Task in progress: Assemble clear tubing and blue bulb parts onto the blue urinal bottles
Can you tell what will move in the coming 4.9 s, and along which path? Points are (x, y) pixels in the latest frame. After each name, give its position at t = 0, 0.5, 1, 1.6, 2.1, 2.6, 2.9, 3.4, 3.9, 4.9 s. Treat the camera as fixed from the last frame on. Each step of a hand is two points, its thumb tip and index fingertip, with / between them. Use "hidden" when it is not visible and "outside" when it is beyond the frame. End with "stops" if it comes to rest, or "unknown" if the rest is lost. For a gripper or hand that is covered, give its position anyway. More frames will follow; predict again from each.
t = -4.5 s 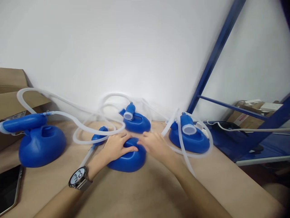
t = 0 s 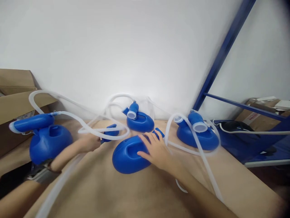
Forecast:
blue bulb receiver with handle: hidden (86, 187) (137, 154) (150, 148) (187, 145) (182, 150) (184, 145) (179, 145) (160, 131) (162, 141)
clear corrugated tube: hidden hidden hidden hidden (134, 179) (123, 184) (125, 187) (113, 180) (103, 177) (93, 176)
white plastic ring: hidden (101, 167) (145, 149) hidden hidden hidden hidden hidden (182, 127) (156, 179)
translucent plastic cap: hidden (97, 168) (141, 160) hidden hidden hidden hidden hidden (178, 143) (191, 168)
right hand: (138, 151)/(138, 135) (139, 149)/(139, 136) (146, 159)/(139, 136) (171, 138)/(164, 148) (241, 128)/(210, 133) (236, 150)/(203, 147) (223, 132)/(200, 134) (225, 117)/(203, 133) (180, 123)/(171, 128) (169, 152)/(171, 131)

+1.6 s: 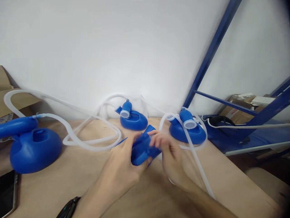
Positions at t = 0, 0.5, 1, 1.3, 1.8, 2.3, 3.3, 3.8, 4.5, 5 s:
blue bulb receiver with handle: (141, 150) (176, 146) (171, 151) (173, 145) (169, 146) (151, 132) (154, 141) (212, 157) (164, 163) (164, 163)
clear corrugated tube: hidden (124, 186) (114, 193) (115, 194) (104, 186) (92, 186) (83, 183) (80, 183) (113, 179) (113, 179)
white plastic ring: hidden hidden hidden hidden hidden (173, 125) (149, 175) stops
translucent plastic cap: hidden hidden hidden hidden hidden (168, 144) (178, 167) (178, 167) hidden hidden
left hand: (151, 156)/(146, 138) (150, 147)/(156, 163) (150, 145)/(140, 165) (149, 149)/(140, 159) (159, 157)/(149, 166) (139, 140)/(132, 151) (141, 151)/(138, 153) (144, 147)/(132, 160) (127, 112)/(127, 108) (125, 117)/(124, 114)
right hand: (162, 139)/(155, 149) (222, 130)/(196, 134) (217, 150)/(190, 146) (208, 132)/(188, 134) (209, 119)/(190, 133) (170, 123)/(162, 127) (160, 151)/(162, 130) (187, 148)/(188, 132) (147, 147)/(143, 130) (134, 131)/(132, 121)

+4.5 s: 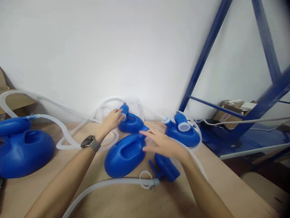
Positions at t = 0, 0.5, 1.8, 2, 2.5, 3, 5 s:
blue bulb receiver with handle: (124, 111) (122, 111) (123, 127) (132, 136) (138, 137) (158, 127) (149, 158)
clear corrugated tube: (110, 100) (110, 100) (117, 94) (121, 97) (145, 99) (148, 101) (131, 109)
white plastic ring: (123, 116) (121, 119) (113, 138) (119, 150) (132, 138) (143, 129) hidden
translucent plastic cap: hidden hidden (115, 140) (120, 152) (116, 145) (112, 139) hidden
left hand: (124, 115)/(123, 111) (122, 119)/(120, 117) (118, 139)/(111, 135) (123, 150)/(118, 149) (124, 126)/(131, 130) (125, 133)/(122, 137) (124, 115)/(125, 111)
right hand: (142, 148)/(139, 132) (130, 133)/(129, 123) (142, 108)/(137, 108) (134, 126)/(138, 111) (137, 138)/(146, 127) (163, 119)/(156, 119) (143, 161)/(136, 136)

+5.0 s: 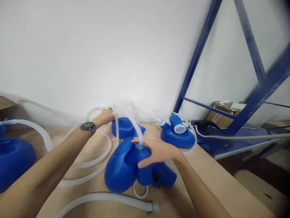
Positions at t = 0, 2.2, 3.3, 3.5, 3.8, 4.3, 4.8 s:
blue urinal bottle: (126, 128) (122, 127) (120, 132) stops
blue bulb receiver with handle: (144, 165) (137, 133) (137, 138) (137, 147) (132, 147) (129, 140) (125, 146)
clear corrugated tube: (125, 111) (121, 102) (126, 99) (129, 99) (137, 101) (129, 102) (129, 104)
left hand: (118, 118)/(119, 113) (113, 118)/(110, 121) unknown
right hand: (138, 169)/(130, 140) (126, 123)/(125, 125) (133, 121)/(132, 125) (137, 126)/(136, 128) (150, 124)/(145, 128) (143, 126)/(151, 143) (142, 129)/(149, 142)

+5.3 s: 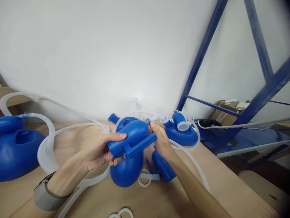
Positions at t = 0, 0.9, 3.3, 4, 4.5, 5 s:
blue bulb receiver with handle: (131, 137) (149, 160) hidden hidden hidden (97, 207)
clear corrugated tube: (135, 113) (149, 104) (75, 134) stops
clear tube with funnel connector: (190, 156) (190, 156) (190, 156) (190, 156) (190, 156) (175, 141)
left hand: (129, 137)/(126, 148) (146, 154)/(151, 170) unknown
right hand: (150, 120)/(152, 135) (174, 111)/(168, 115) (120, 217)/(113, 176) unknown

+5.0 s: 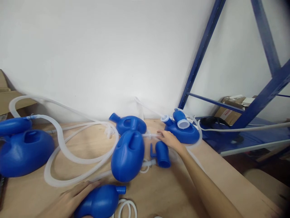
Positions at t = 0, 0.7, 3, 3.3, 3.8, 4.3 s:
blue bulb receiver with handle: (99, 202) (104, 198) stops
clear tube with funnel connector: (174, 139) (159, 115) hidden hidden hidden hidden
left hand: (87, 212)/(99, 180) (128, 160)/(128, 139) (92, 117)/(94, 114) (159, 125)/(160, 119) (168, 124)/(168, 120) (171, 119)/(169, 117)
right hand: (158, 135)/(157, 132) (166, 119)/(162, 113) (183, 119)/(184, 112) (180, 119)/(177, 115) (179, 122)/(178, 124) (181, 121)/(178, 126)

